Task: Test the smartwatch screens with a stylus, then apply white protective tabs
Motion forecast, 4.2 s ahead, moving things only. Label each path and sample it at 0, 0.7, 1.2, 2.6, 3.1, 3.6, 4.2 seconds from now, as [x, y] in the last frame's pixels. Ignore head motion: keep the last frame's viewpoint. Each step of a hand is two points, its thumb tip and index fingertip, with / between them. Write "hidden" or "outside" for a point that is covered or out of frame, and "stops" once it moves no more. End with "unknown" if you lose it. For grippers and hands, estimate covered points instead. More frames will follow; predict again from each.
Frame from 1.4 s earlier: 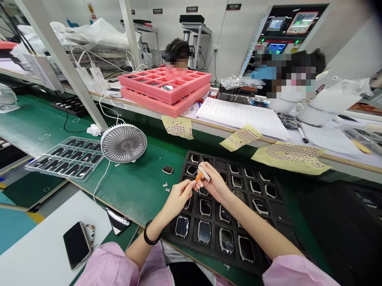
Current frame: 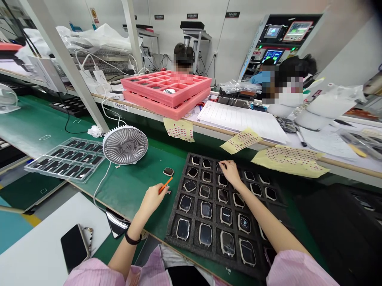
orange stylus: [165, 185] [192, 178] [213, 193] [209, 189] [206, 188] [166, 181] [168, 186]
smartwatch body: hidden [239, 163] [229, 187] [225, 196] [219, 199] [242, 167] [240, 171]
left hand: [168, 186]/[161, 194] [190, 184]/[189, 191] [209, 196]/[209, 206] [208, 194]/[203, 206] [211, 193]/[205, 203] [170, 183]/[163, 193] [170, 188]/[167, 196]
right hand: [223, 163]/[221, 163] [238, 156]/[236, 159] [223, 177]/[221, 180] [216, 184]/[214, 188] [210, 186]/[208, 190] [235, 160]/[238, 163] [247, 170]/[248, 168]

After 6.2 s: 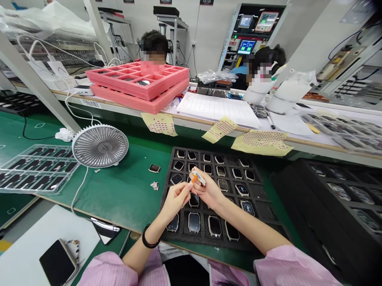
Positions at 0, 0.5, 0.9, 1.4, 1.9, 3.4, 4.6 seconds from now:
orange stylus: [194, 180] [181, 176] [180, 173] [156, 172] [150, 182] [205, 192] [149, 186]
smartwatch body: [199, 177] [191, 181] [192, 174] [202, 165] [232, 160] stops
smartwatch body: [244, 162] [244, 162] [244, 162] [244, 162] hidden [218, 191] [248, 160]
left hand: [193, 183]/[192, 195] [184, 179]/[179, 190] [182, 175]/[179, 184] [159, 175]/[160, 183] [151, 184]/[149, 192] [201, 195]/[199, 209] [154, 187]/[149, 197]
right hand: [194, 168]/[196, 177] [192, 172]/[190, 171] [197, 166]/[195, 166] [204, 161]/[202, 161] [231, 156]/[231, 157] [205, 175]/[207, 181] [243, 153]/[242, 154]

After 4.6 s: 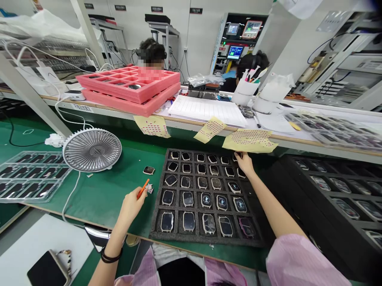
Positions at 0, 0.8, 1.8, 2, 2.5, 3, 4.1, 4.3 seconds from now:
orange stylus: [143, 188] [155, 186] [197, 183] [196, 183] [194, 184] [161, 180] [160, 186] [172, 187]
smartwatch body: [241, 172] [240, 170] [195, 178] [195, 178] [191, 181] [211, 170] [233, 172] [236, 172]
smartwatch body: [229, 171] [229, 171] [229, 171] [229, 171] [229, 171] hidden [227, 169] [220, 171]
left hand: [148, 189]/[143, 199] [161, 187]/[159, 196] [194, 186]/[193, 201] [194, 186]/[193, 201] [192, 185]/[192, 200] [167, 183]/[162, 193] [165, 186]/[161, 196] [177, 188]/[175, 199]
right hand: [234, 152]/[234, 153] [237, 167]/[239, 168] [198, 170]/[197, 174] [198, 170]/[198, 176] [193, 172]/[193, 179] [216, 166]/[214, 167] [222, 166]/[225, 166] [218, 167]/[217, 166]

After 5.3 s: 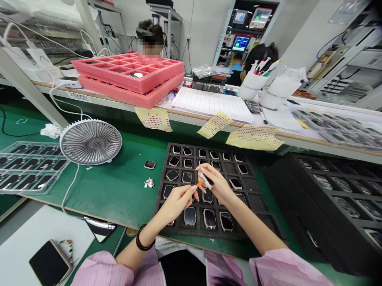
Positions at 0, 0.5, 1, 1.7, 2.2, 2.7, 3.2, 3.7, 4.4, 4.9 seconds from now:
orange stylus: [199, 184] [202, 184] [191, 182] [151, 181] [167, 181] [195, 183] [196, 184] [198, 185] [195, 184] [186, 182]
smartwatch body: [206, 180] [208, 182] [198, 188] [227, 165] [228, 166] stops
smartwatch body: [216, 165] [216, 165] [216, 165] [216, 165] [214, 163] [201, 185] [201, 180] [196, 181] [199, 180] [194, 183]
left hand: [196, 186]/[197, 201] [201, 187]/[201, 201] [199, 183]/[191, 195] [155, 182]/[153, 185] [171, 182]/[173, 187] [194, 185]/[193, 199] [195, 186]/[195, 200] [195, 187]/[195, 199] [195, 186]/[195, 199] [194, 183]/[191, 194]
right hand: [200, 169]/[196, 171] [203, 170]/[199, 169] [195, 175]/[191, 174] [220, 162]/[220, 160] [209, 161]/[209, 159] [195, 169]/[192, 173] [196, 164]/[196, 166] [193, 166]/[194, 166] [195, 166]/[194, 166] [192, 167]/[187, 172]

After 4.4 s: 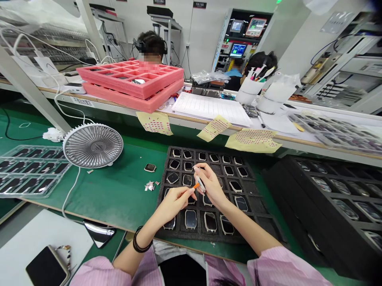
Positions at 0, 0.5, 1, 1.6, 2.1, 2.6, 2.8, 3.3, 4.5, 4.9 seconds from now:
orange stylus: [195, 187] [186, 185] [159, 181] [158, 183] [183, 182] [191, 181] [189, 182] [186, 186] [144, 191] [151, 186]
smartwatch body: [199, 183] [194, 186] [209, 167] [213, 168] [216, 169] stops
smartwatch body: [202, 167] [202, 167] [202, 167] [201, 166] [199, 169] [194, 178] [192, 179] [187, 188] [201, 170] [202, 169]
left hand: [195, 189]/[195, 202] [195, 186]/[191, 196] [165, 183]/[160, 192] [162, 184]/[158, 192] [182, 185]/[182, 195] [188, 184]/[189, 198] [188, 184]/[190, 197] [184, 188]/[191, 200] [148, 191]/[146, 199] [154, 185]/[153, 194]
right hand: [195, 168]/[194, 169] [192, 170]/[188, 174] [207, 163]/[206, 164] [199, 167]/[200, 165] [196, 165]/[195, 165] [192, 169]/[190, 173] [190, 170]/[191, 174] [186, 176]/[187, 178] [199, 166]/[200, 165] [187, 165]/[186, 165]

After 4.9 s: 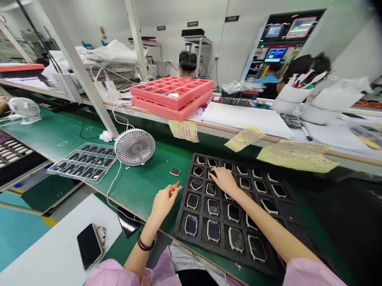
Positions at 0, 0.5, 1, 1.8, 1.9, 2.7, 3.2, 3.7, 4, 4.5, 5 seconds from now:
orange stylus: [174, 188] [193, 182] [201, 180] [199, 182] [199, 182] [194, 177] [190, 178] [171, 177] [170, 182] [176, 181] [190, 179]
smartwatch body: [213, 175] [205, 175] [206, 177] [204, 178] [205, 179] [204, 182] [200, 182] [212, 173] [213, 174] hidden hidden
left hand: [177, 188]/[175, 196] [195, 184]/[196, 194] [200, 181]/[200, 195] [199, 181]/[200, 197] [200, 182]/[200, 196] [199, 181]/[198, 192] [194, 180]/[188, 188] [176, 180]/[172, 188] [174, 184]/[169, 191] [179, 186]/[175, 189] [189, 180]/[187, 192]
right hand: [211, 174]/[210, 173] [204, 169]/[201, 170] [202, 171]/[200, 175] [201, 171]/[201, 175] [201, 171]/[200, 176] [201, 175]/[200, 179] [200, 176]/[198, 175] [210, 168]/[211, 169] [213, 170]/[214, 171] [196, 169]/[199, 171] [197, 166]/[196, 167]

